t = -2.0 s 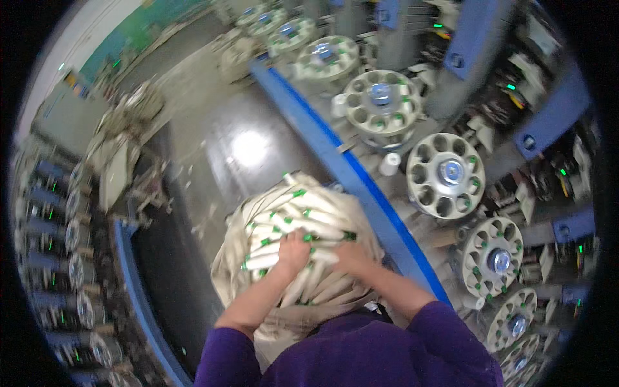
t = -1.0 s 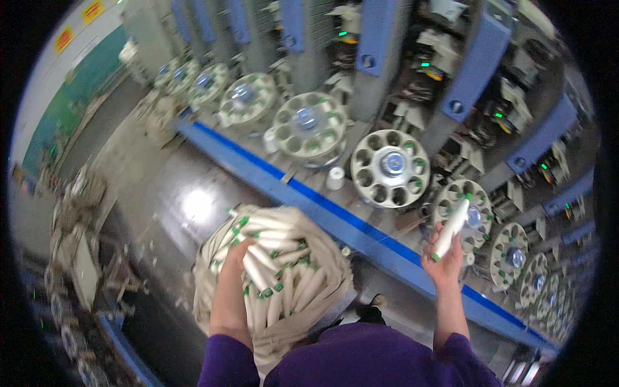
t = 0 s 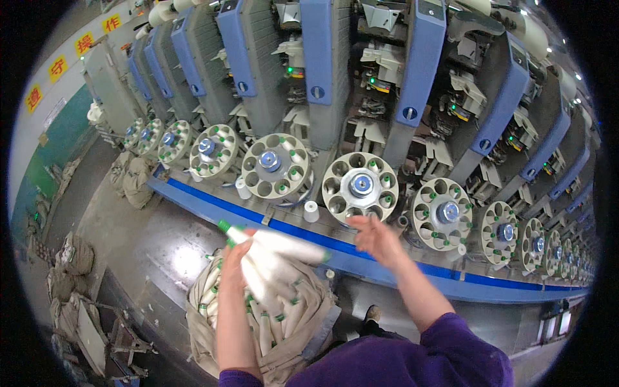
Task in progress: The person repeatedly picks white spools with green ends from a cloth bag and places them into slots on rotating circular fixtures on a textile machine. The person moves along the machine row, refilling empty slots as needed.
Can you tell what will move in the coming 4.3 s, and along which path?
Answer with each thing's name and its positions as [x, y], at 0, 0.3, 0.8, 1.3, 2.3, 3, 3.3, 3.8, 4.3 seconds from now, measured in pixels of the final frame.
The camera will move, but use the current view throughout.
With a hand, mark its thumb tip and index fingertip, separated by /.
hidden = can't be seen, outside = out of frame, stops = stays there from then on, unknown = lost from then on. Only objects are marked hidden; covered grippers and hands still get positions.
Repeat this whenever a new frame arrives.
bunch of white spools with green ends: [271, 261] [323, 215] [364, 188] [342, 194] [307, 193] [325, 191] [305, 190] [319, 192] [307, 208]
left hand: [247, 243]/[251, 231] [291, 191]/[289, 172] [342, 171]/[332, 152] [328, 185]/[317, 165] [284, 170]/[287, 159] [315, 165]/[313, 150] [277, 169]/[263, 155] [287, 177]/[270, 160] [273, 198]/[259, 181]
right hand: [375, 212]/[352, 220] [395, 245]/[385, 260] [408, 183]/[397, 176] [360, 200]/[351, 204] [371, 194]/[363, 198] [342, 183]/[334, 184] [389, 207]/[392, 213] [358, 215]/[349, 200] [464, 175]/[459, 170]

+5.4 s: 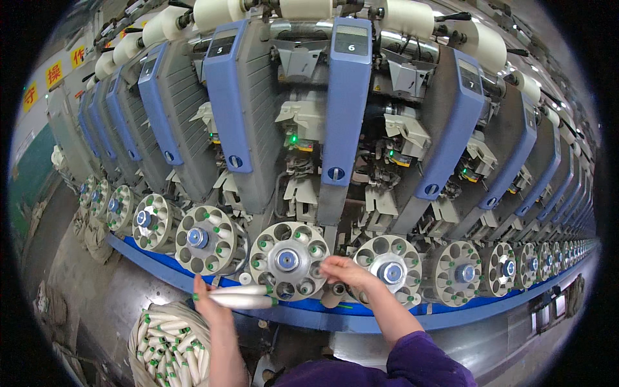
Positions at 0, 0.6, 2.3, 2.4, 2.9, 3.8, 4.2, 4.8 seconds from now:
bunch of white spools with green ends: hidden hidden [190, 381] outside [163, 384] [133, 342] [175, 289] [179, 233]
white spool with green ends: hidden hidden hidden hidden [219, 366] [187, 301] [186, 268] hidden
left hand: [202, 281]/[198, 273] [249, 275]/[243, 260] outside/[183, 385] [142, 385]/[143, 385] [165, 368]/[162, 367] [115, 326]/[120, 325] [150, 248]/[163, 245] [145, 208]/[157, 200]
right hand: [323, 266]/[319, 269] [287, 250]/[286, 250] [266, 264]/[267, 254] [222, 317]/[221, 312] [227, 369]/[224, 356] [196, 313]/[196, 309] [203, 278]/[200, 285] [237, 227]/[233, 224]

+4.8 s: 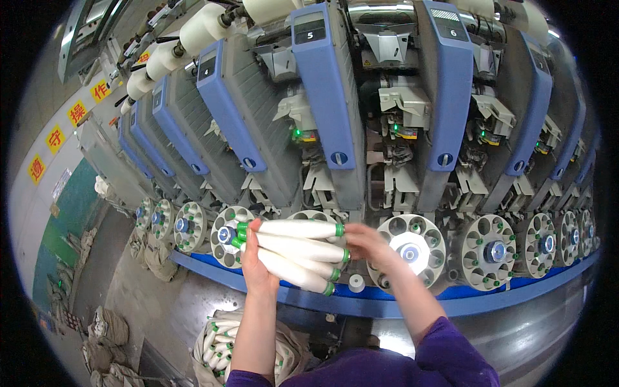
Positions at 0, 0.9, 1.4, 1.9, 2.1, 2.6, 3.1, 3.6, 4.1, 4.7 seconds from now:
bunch of white spools with green ends: [295, 253] [241, 264] [234, 267] [234, 271] [237, 268] [244, 271] [245, 265] [259, 244] [270, 246] hidden
left hand: [247, 233]/[259, 221] [201, 253]/[211, 239] [201, 258]/[208, 244] [203, 260]/[206, 247] [204, 259]/[207, 245] [212, 259]/[216, 246] [211, 255]/[219, 244] [258, 231]/[253, 223] [276, 240]/[270, 236] [183, 261]/[193, 280]
right hand: [357, 234]/[349, 232] [357, 273]/[353, 274] [285, 282]/[278, 278] [388, 259]/[380, 262] [325, 286]/[320, 296] [391, 246]/[386, 246] [367, 240]/[362, 244] [319, 263]/[317, 270] [288, 266]/[286, 274] [311, 198]/[314, 202]

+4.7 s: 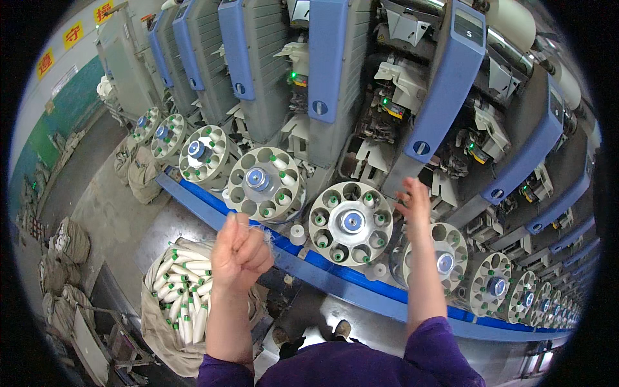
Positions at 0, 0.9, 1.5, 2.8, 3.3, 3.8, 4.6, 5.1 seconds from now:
left hand: [233, 213]/[245, 246] [269, 291]/[261, 283] [320, 214]/[315, 196] [362, 229]/[365, 232] [356, 237]/[357, 234] [503, 295]/[512, 279] unknown
right hand: [402, 179]/[393, 183] [345, 237]/[343, 231] [339, 237]/[341, 234] [408, 245]/[400, 247] [425, 313]/[417, 314] [483, 360]/[478, 358] outside outside

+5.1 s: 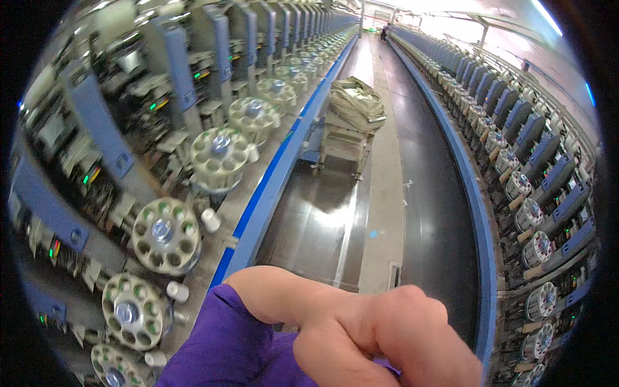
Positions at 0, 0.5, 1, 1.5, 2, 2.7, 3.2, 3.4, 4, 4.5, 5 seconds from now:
white spool with green ends: hidden hidden hidden [373, 103] [373, 100] [380, 70] [374, 73] [364, 63] hidden hidden hidden
bunch of white spools with green ends: hidden hidden hidden hidden [351, 100] [364, 85] [376, 78] [364, 67] [335, 49] [328, 48] [329, 46]
right hand: [376, 343]/[379, 345] [440, 221]/[439, 226] [422, 167]/[422, 171] [376, 94]/[373, 98] [374, 98]/[374, 105] [388, 74]/[380, 77] [378, 77]/[376, 83] [367, 67]/[365, 72] [352, 46]/[351, 48] [333, 46]/[334, 45] [327, 54]/[327, 56]

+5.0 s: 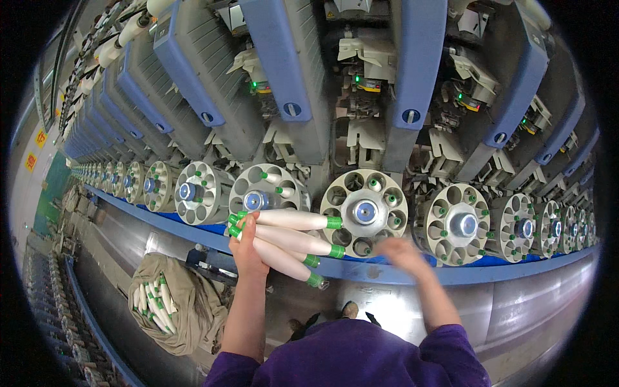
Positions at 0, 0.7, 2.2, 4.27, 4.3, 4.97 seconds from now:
bunch of white spools with green ends: [285, 244] [298, 216] [301, 249] [340, 271] stops
left hand: [246, 218]/[253, 214] [276, 196]/[274, 192] [271, 235]/[271, 218] [358, 292]/[365, 279] [358, 296]/[366, 283] [367, 292]/[366, 277]
right hand: [383, 251]/[384, 254] [438, 198]/[432, 205] [363, 249]/[357, 243] [365, 228]/[369, 237] [363, 231]/[368, 240] [359, 236]/[363, 240]

